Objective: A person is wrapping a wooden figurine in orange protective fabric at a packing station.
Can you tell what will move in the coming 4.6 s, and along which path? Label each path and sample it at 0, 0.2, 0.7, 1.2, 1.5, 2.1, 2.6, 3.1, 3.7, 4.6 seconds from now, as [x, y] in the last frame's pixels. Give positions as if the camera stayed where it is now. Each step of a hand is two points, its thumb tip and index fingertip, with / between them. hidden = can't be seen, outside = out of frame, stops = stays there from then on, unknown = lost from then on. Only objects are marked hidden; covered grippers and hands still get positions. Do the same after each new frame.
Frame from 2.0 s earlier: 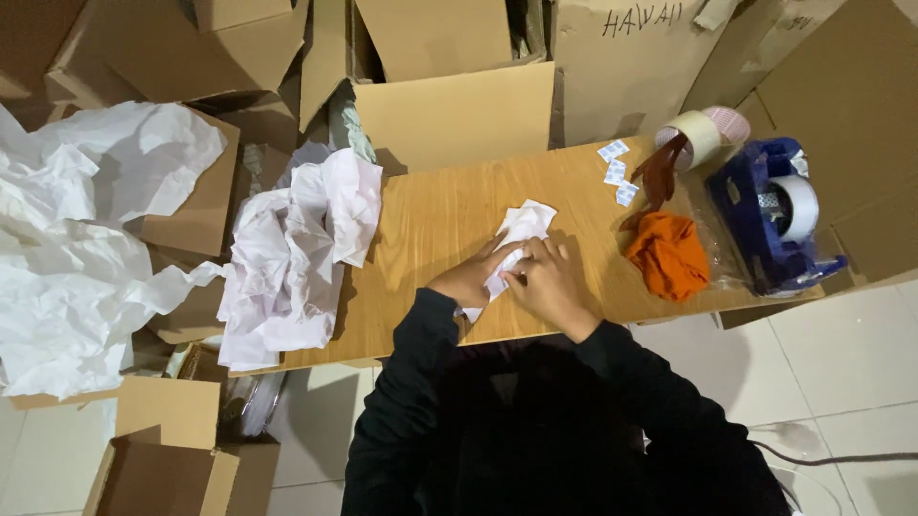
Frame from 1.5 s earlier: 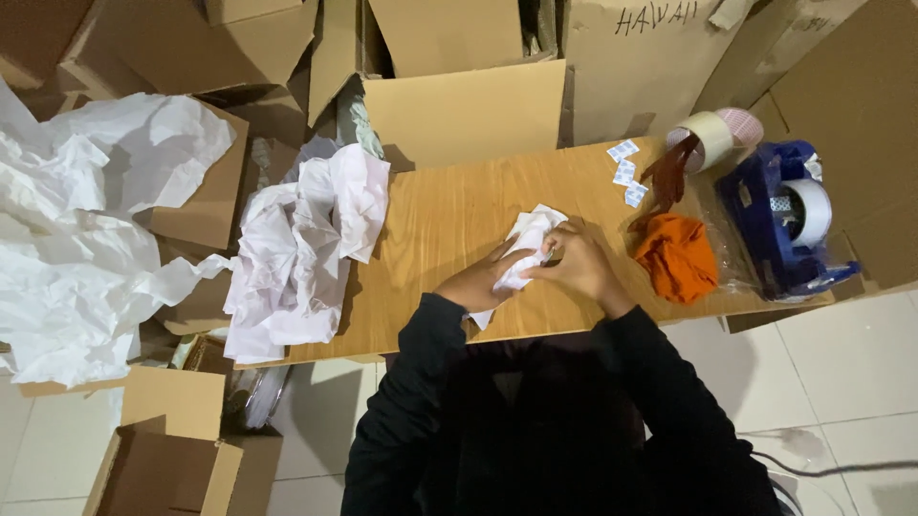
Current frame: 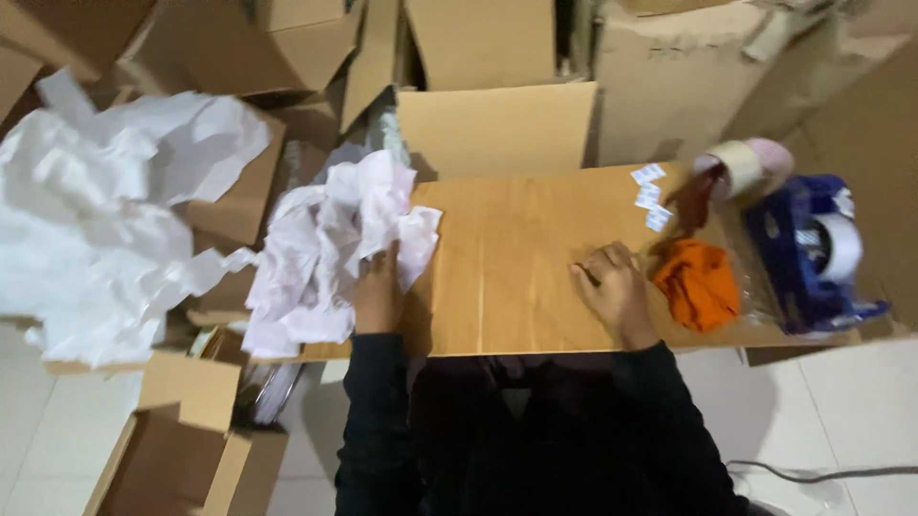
wooden whale figurine: [691, 201] [691, 201] [691, 201] [700, 197] [652, 207] [517, 225] [535, 248] [525, 245] [531, 243] [545, 229]
orange cloth: [697, 282] [697, 282] [729, 253] [680, 232] [640, 258] [542, 208] [524, 193] [509, 203] [539, 185] [585, 179]
small white tissue paper sheet: [412, 247] [416, 246] [398, 264] stops
left hand: [393, 286]/[395, 243] [406, 286]/[396, 241] [511, 304]/[500, 266] [525, 300]/[527, 280] [535, 305]/[532, 274] [495, 193]/[499, 185] [502, 181]/[529, 188] [481, 178]/[517, 191] [521, 188]/[534, 202] [533, 196]/[547, 192]
right hand: [571, 268]/[587, 268] [617, 250]/[635, 258] [742, 257]/[772, 236] [670, 236]/[716, 231] [634, 276]/[671, 249] [552, 212]/[553, 192] [525, 187]/[516, 188] [510, 203]/[503, 197] [543, 159]/[542, 192] [554, 177]/[564, 183]

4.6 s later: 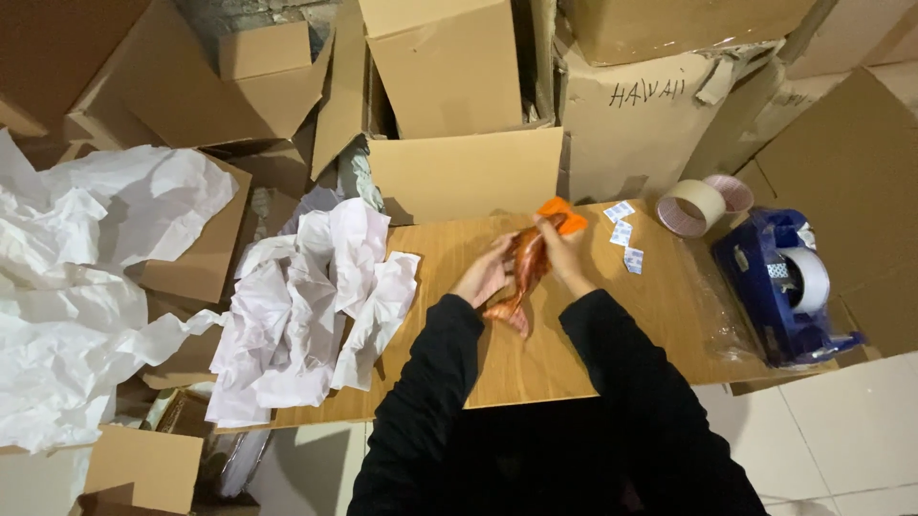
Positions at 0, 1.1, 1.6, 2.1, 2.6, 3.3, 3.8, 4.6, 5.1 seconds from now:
wooden whale figurine: [525, 268] [527, 273] [525, 262] [516, 265] [498, 265] [530, 243] [522, 249] [496, 282] [487, 267]
orange cloth: [561, 218] [555, 227] [565, 217] [533, 223] [506, 237] [563, 217] [551, 222] [485, 269] [456, 284]
left hand: [511, 237]/[525, 231] [540, 276]/[537, 252] [537, 269]/[521, 244] [532, 263]/[515, 241] [504, 254]/[493, 242] [397, 280]/[394, 256] [399, 284]/[384, 253] [497, 266]/[505, 270] [491, 266]/[504, 275]
right hand: [531, 217]/[540, 222] [532, 228]/[542, 241] [549, 223]/[557, 202] [528, 216]/[519, 221] [515, 241]/[507, 235] [528, 214]/[542, 208] [510, 217]/[531, 217] [494, 278]/[480, 268] [469, 297]/[451, 285]

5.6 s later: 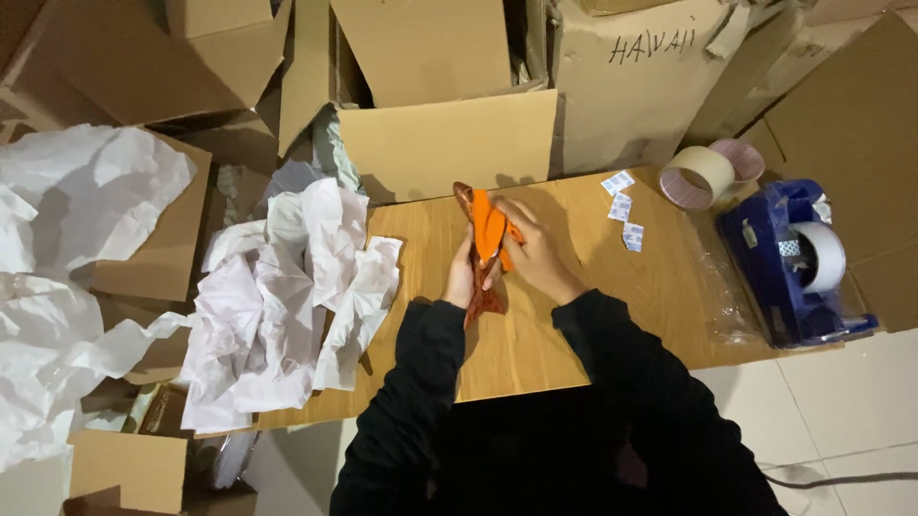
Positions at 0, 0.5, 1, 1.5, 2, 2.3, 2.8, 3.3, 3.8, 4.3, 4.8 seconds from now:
wooden whale figurine: [478, 251] [475, 228] [500, 229] [478, 244] [486, 235] [476, 234] [506, 252] [491, 251] [474, 246] [499, 257] [517, 263]
orange cloth: [489, 226] [480, 251] [525, 218] [493, 240] [512, 226] [510, 229] [517, 214] [515, 220] [501, 260] [539, 231] [525, 217]
left hand: [468, 225]/[490, 247] [468, 230]/[475, 227] [494, 232]/[479, 207] [482, 233]/[465, 205] [466, 223]/[465, 224] [458, 219]/[453, 224] [504, 241]/[510, 222] [514, 250]/[458, 199] [472, 231]/[416, 205] [491, 239]/[483, 203] [544, 281]/[512, 222]
right hand: [504, 231]/[493, 200] [489, 251]/[482, 225] [515, 222]/[522, 207] [492, 248]/[493, 226] [506, 230]/[511, 206] [509, 232]/[516, 204] [510, 215]/[520, 193] [509, 234]/[505, 238] [496, 251]/[483, 232] [531, 216]/[528, 183] [527, 224]/[520, 195]

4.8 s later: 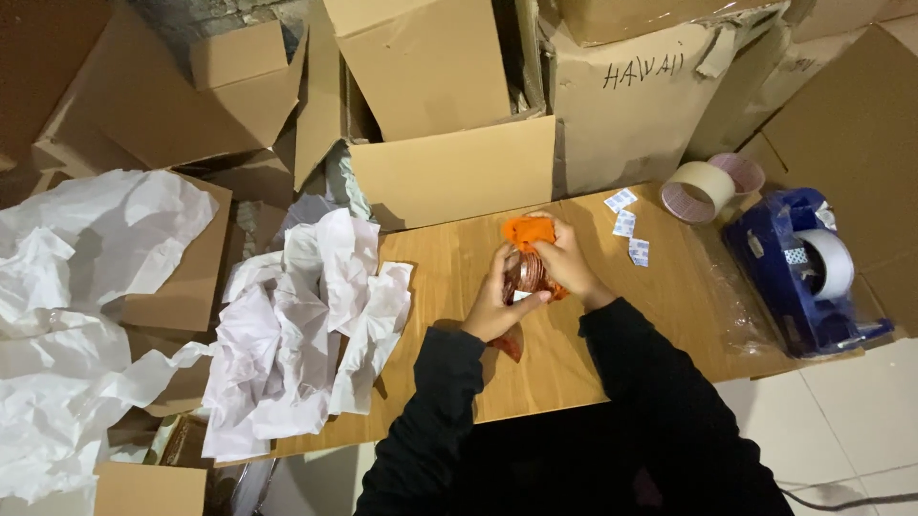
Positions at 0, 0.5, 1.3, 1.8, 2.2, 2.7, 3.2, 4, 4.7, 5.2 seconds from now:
wooden whale figurine: [522, 280] [522, 277] [523, 269] [513, 265] [528, 255] [518, 245] [537, 265] [500, 278] [480, 279] [485, 266]
orange cloth: [529, 235] [533, 231] [546, 231] [534, 239] [552, 232] [524, 265] [565, 234] [533, 248] [516, 262] [549, 236]
left hand: [550, 296]/[516, 240] [541, 290]/[513, 234] [538, 294]/[517, 235] [531, 280]/[499, 223] [544, 303]/[521, 235] [516, 278]/[501, 234] [551, 289]/[529, 234] [492, 239]/[513, 268] [477, 236]/[506, 264] [470, 234]/[513, 244]
right hand: [531, 242]/[523, 214] [536, 221]/[536, 221] [541, 213]/[534, 219] [521, 213]/[513, 213] [557, 213]/[553, 217] [519, 263]/[525, 235] [565, 220]/[574, 215] [540, 235]/[533, 211] [511, 252]/[509, 215] [558, 221]/[556, 211]

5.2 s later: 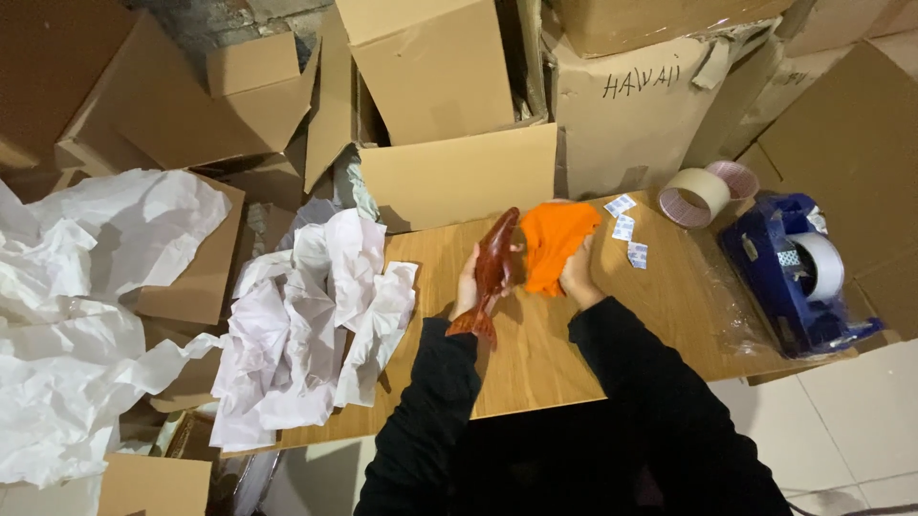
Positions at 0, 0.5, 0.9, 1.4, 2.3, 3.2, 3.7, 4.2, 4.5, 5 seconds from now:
wooden whale figurine: [491, 268] [478, 255] [452, 254] [443, 258] [440, 263] [441, 259] [448, 263] [452, 261] [451, 268] [467, 273]
orange cloth: [554, 241] [505, 291] [495, 287] [500, 290] [540, 269] [469, 274] [478, 299] [474, 297] [494, 268] [523, 245]
left hand: [477, 237]/[518, 247] [466, 225]/[492, 218] [445, 251]/[435, 236] [435, 255]/[421, 243] [420, 232]/[438, 231] [425, 240]/[447, 228] [422, 233]/[434, 230] [433, 227]/[447, 226] [424, 240]/[448, 232] [442, 236]/[467, 239]
right hand: [563, 227]/[560, 217] [510, 252]/[511, 234] [484, 292]/[478, 268] [495, 297]/[487, 276] [555, 252]/[533, 251] [477, 298]/[467, 257] [481, 302]/[474, 305] [472, 295]/[489, 300] [503, 273]/[492, 267] [519, 251]/[527, 225]

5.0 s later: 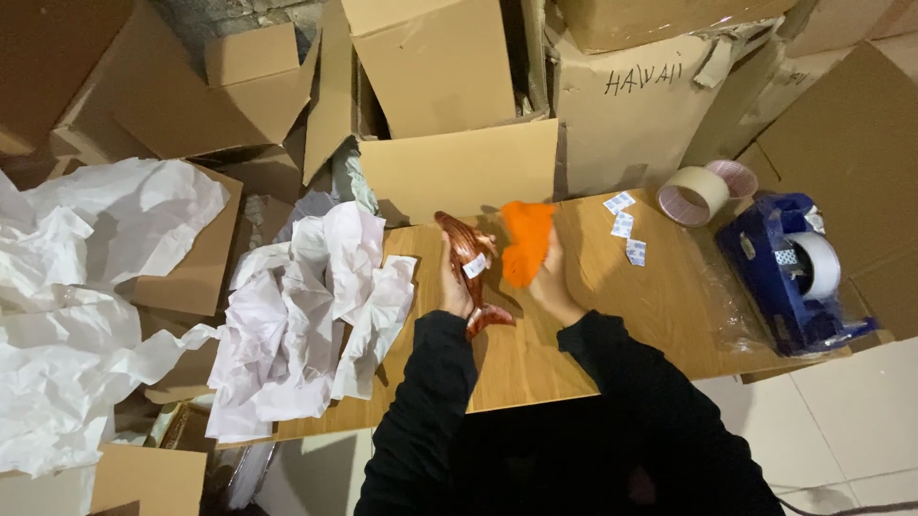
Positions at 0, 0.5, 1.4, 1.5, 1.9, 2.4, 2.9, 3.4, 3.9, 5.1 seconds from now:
wooden whale figurine: [469, 267] [469, 270] [473, 274] [480, 285] [465, 267] [436, 262] [451, 260] [476, 240] stops
orange cloth: [525, 239] [485, 253] [507, 243] [477, 259] [468, 264] [454, 284] [457, 293] [531, 249] [545, 229] [541, 249]
left hand: [444, 229]/[469, 232] [452, 216]/[469, 228] [451, 235]/[466, 230] [453, 230]/[474, 228] [441, 243]/[469, 232] [405, 228]/[435, 226] [426, 237]/[454, 238] [471, 236]/[438, 231] [476, 239]/[436, 218] [469, 245]/[454, 239]
right hand: [521, 245]/[529, 220] [501, 274]/[487, 242] [512, 263]/[505, 230] [480, 271]/[484, 227] [473, 280]/[468, 259] [457, 309]/[456, 287] [467, 300]/[477, 303] [541, 208]/[546, 248] [541, 209]/[547, 231] [513, 227]/[528, 231]

